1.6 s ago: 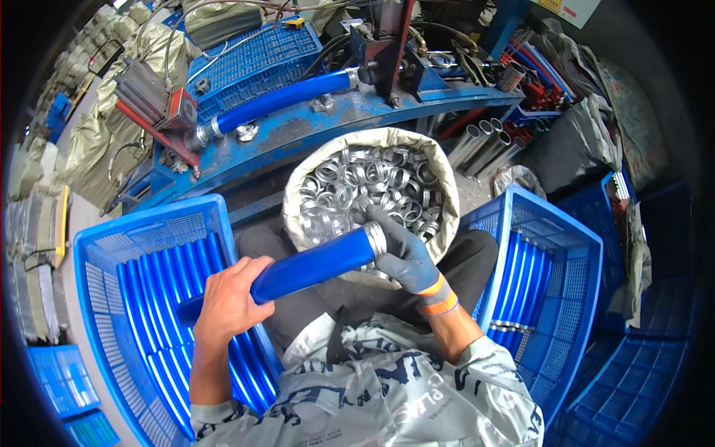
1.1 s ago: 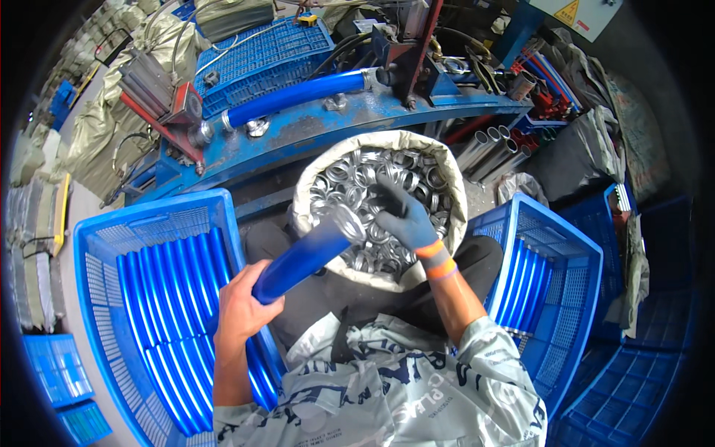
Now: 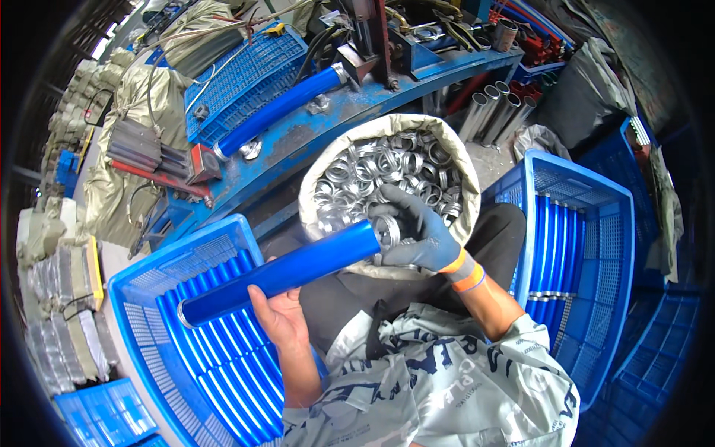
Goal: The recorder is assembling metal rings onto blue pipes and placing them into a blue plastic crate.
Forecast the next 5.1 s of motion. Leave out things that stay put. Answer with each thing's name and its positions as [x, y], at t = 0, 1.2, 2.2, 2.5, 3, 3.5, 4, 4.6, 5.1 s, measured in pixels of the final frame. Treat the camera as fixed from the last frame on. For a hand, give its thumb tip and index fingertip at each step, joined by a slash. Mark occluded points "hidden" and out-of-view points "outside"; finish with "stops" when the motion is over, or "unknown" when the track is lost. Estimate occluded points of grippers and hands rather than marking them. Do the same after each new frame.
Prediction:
blue pipe: [277, 108] [287, 102] [598, 158] [615, 249] [567, 252] hidden hidden hidden hidden
blue pipe: [279, 276] [257, 237] [274, 112] stops
blue pipe: hidden hidden hidden hidden hidden hidden hidden [258, 311] [185, 296]
silver metal ring: [183, 314] [187, 290] [211, 157] [217, 154] stops
silver metal ring: [387, 231] [324, 181] [338, 73] stops
left hand: [249, 290]/[262, 265] [238, 258]/[250, 240] [269, 106]/[280, 116] [271, 124]/[279, 127] [247, 227]/[244, 225] [289, 238]/[282, 237] [267, 324]/[255, 330] [284, 320]/[274, 322] [200, 292]/[192, 286]
right hand: [388, 262]/[382, 192] [318, 83]/[308, 66] [579, 225]/[594, 205] [589, 276]/[608, 268] [556, 277]/[572, 266] [550, 199]/[552, 186] [432, 229]/[420, 210] [454, 205]/[458, 196] [418, 202]/[395, 198]

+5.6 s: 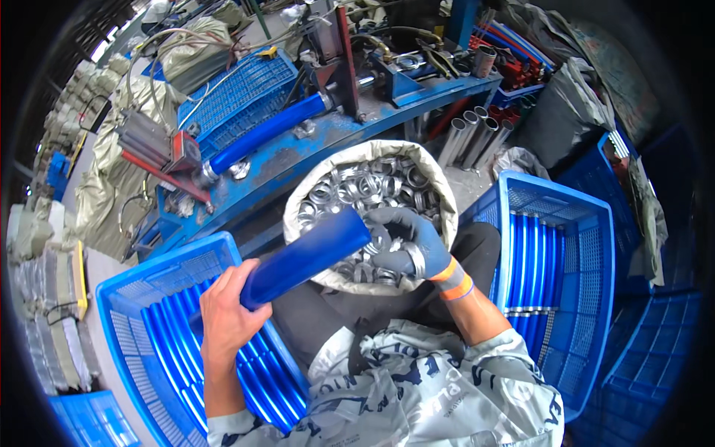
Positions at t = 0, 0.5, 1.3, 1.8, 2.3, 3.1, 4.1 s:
blue pipe: [266, 131] [266, 131] [266, 131] [266, 131] [266, 131] [229, 123] [446, 177]
blue pipe: [279, 274] [286, 286] [253, 288] [270, 279] [259, 265] [224, 233] [259, 132]
silver metal ring: [209, 170] [209, 170] [209, 170] [209, 170] [209, 170] [158, 158] [439, 72]
silver metal ring: [326, 101] [326, 101] [326, 101] [326, 101] [326, 101] [312, 91] [437, 275]
silver metal ring: [377, 238] [374, 241] [145, 306] [166, 317] [175, 308] [163, 286] [203, 173]
silver metal ring: [414, 260] [413, 267] [379, 236] [366, 243] [334, 224] [283, 184] [322, 99]
left hand: [262, 298]/[254, 263] [267, 312]/[264, 274] [228, 295]/[230, 272] [243, 292]/[246, 271] [239, 279]/[246, 261] [222, 245]/[229, 235] [271, 155]/[277, 153]
right hand: [378, 262]/[373, 214] [382, 270]/[372, 216] [395, 234]/[378, 236] [373, 262]/[364, 226] [346, 235]/[338, 216] [273, 113]/[260, 85] [428, 237]/[430, 209]

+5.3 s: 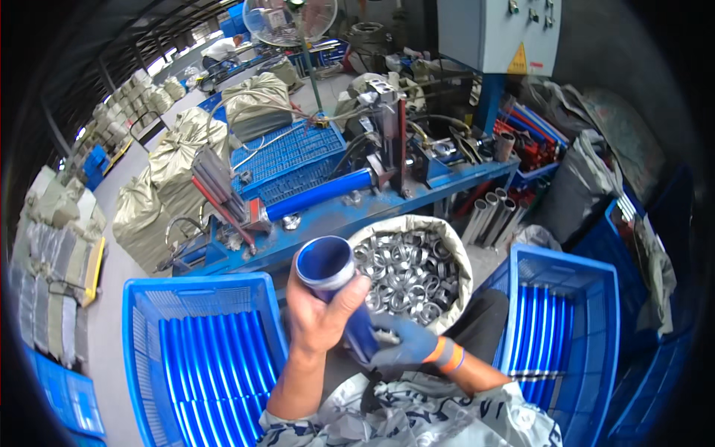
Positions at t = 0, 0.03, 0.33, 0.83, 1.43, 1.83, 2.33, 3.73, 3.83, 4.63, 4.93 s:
blue pipe: [349, 313] [349, 313] [344, 298] [397, 317] [385, 291] [394, 280] [393, 271] [387, 325] [384, 324] [358, 317] [523, 266]
silver metal ring: [325, 263] [335, 266] [381, 280] [361, 257] [353, 267] [375, 282] [364, 202] hidden hidden hidden hidden
silver metal ring: [339, 318] [334, 317] [286, 314] [435, 397] [430, 375] [427, 362] [423, 348] [367, 300] [363, 300] [292, 269] [509, 178]
silver metal ring: [265, 214] [265, 214] [265, 214] [265, 214] [265, 214] [265, 214] [265, 214] [265, 214] [265, 214] [265, 214] [281, 226]
left hand: [366, 282]/[339, 247] [375, 286]/[343, 248] [389, 294]/[377, 250] [390, 273]/[368, 225] [387, 282]/[356, 227] [358, 278]/[369, 246] [403, 390]/[429, 347] [392, 312]/[370, 258] [387, 311]/[363, 257] [294, 275]/[289, 233] [316, 218]/[313, 212]
right hand: [378, 350]/[372, 314] [380, 348]/[371, 313] [389, 273]/[375, 260] [398, 358]/[373, 331] [379, 327]/[379, 277] [389, 300]/[391, 255] [395, 285]/[375, 270] [385, 361]/[381, 335] [384, 359]/[382, 332] [408, 376]/[383, 347] [510, 328]/[535, 302]

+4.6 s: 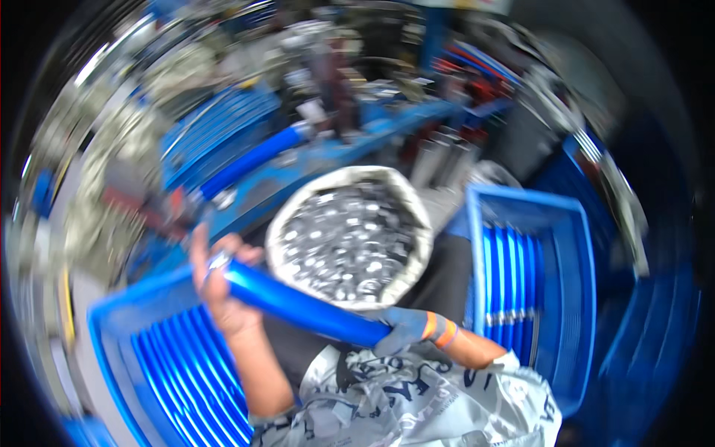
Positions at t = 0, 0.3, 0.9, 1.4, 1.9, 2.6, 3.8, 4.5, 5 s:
blue pipe: [304, 310] [481, 212] [529, 264] [537, 267] hidden hidden hidden hidden hidden
blue pipe: [250, 160] [250, 160] [249, 154] [279, 160] [567, 232] [537, 262] hidden hidden hidden
white sack of metal rings: [350, 237] [350, 237] [350, 237] [350, 237] [350, 237] [350, 237] [350, 237] [327, 240] [342, 241]
silver metal ring: [217, 268] [462, 116] hidden hidden hidden hidden hidden hidden hidden
silver metal ring: [197, 197] [221, 210] [262, 232] [289, 245] hidden hidden hidden hidden hidden
silver metal ring: [304, 131] [304, 131] [307, 125] [324, 54] [577, 174] hidden hidden hidden hidden
left hand: [218, 278]/[208, 224] [244, 193]/[242, 186] [241, 167]/[237, 143] [286, 161]/[274, 156] [533, 279]/[532, 251] [513, 298]/[518, 286] [412, 274]/[403, 249] [245, 243]/[256, 238] [286, 229]/[268, 218]
right hand: [379, 357]/[345, 327] [482, 281]/[506, 250] [524, 290]/[541, 279] [529, 286]/[544, 283] [547, 273]/[560, 256] [536, 272]/[543, 264] [439, 230]/[442, 204] [384, 167]/[389, 174] [374, 180]/[382, 152]

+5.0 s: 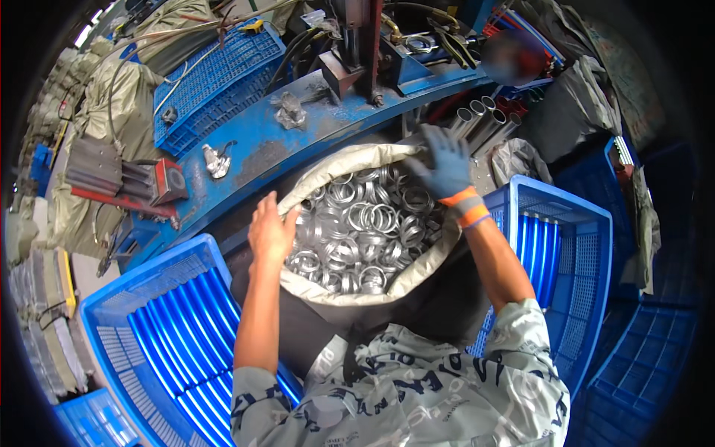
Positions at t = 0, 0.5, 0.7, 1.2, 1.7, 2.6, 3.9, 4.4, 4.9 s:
white sack of metal rings: [363, 226] [366, 224] [372, 220] [366, 221] [360, 219] [372, 218] [377, 214] stops
left hand: [297, 210]/[274, 194] [299, 184]/[294, 190] [312, 184]/[303, 187] [278, 221]/[271, 224] [292, 274]/[298, 274] [309, 279]/[309, 261] [266, 254]/[255, 249] [220, 422]/[210, 429] [202, 422]/[200, 430]
right hand: [413, 159]/[428, 126] [409, 145]/[416, 138] [395, 153]/[399, 145] [422, 141]/[437, 130] [442, 225]/[452, 215] [459, 234]/[456, 226] [400, 219]/[401, 185] [401, 216]/[388, 200] [400, 218]/[404, 200]

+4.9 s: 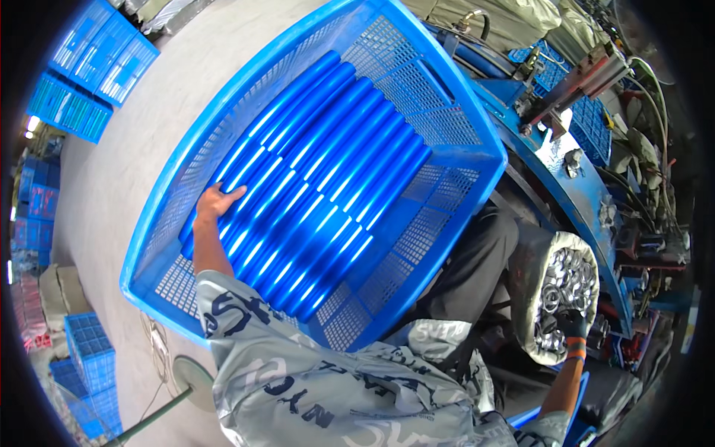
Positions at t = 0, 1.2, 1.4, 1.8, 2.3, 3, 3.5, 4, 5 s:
blue pipe: hidden [325, 267] [354, 258] [581, 310] [581, 320] [571, 317] [567, 300] [579, 313] [595, 245]
silver metal ring: hidden hidden hidden [595, 341] [591, 352] [589, 342] [586, 252] [591, 253] [591, 201]
silver metal ring: hidden hidden hidden [586, 367] [581, 368] [576, 358] [588, 349] [584, 351] [606, 285]
left hand: [244, 189]/[219, 184] [342, 296]/[324, 261] [372, 264]/[355, 226] [571, 318]/[595, 295] [571, 325]/[594, 313] [562, 319]/[588, 306] [578, 286]/[572, 272] [578, 294]/[573, 280] [597, 240]/[595, 235]
right hand: [561, 317]/[569, 312] [575, 330]/[577, 323] [585, 340]/[582, 330] [596, 356]/[594, 333] [582, 365]/[600, 336] [583, 351]/[588, 331] [588, 361]/[584, 347] [581, 357]/[592, 337] [578, 335]/[586, 331]

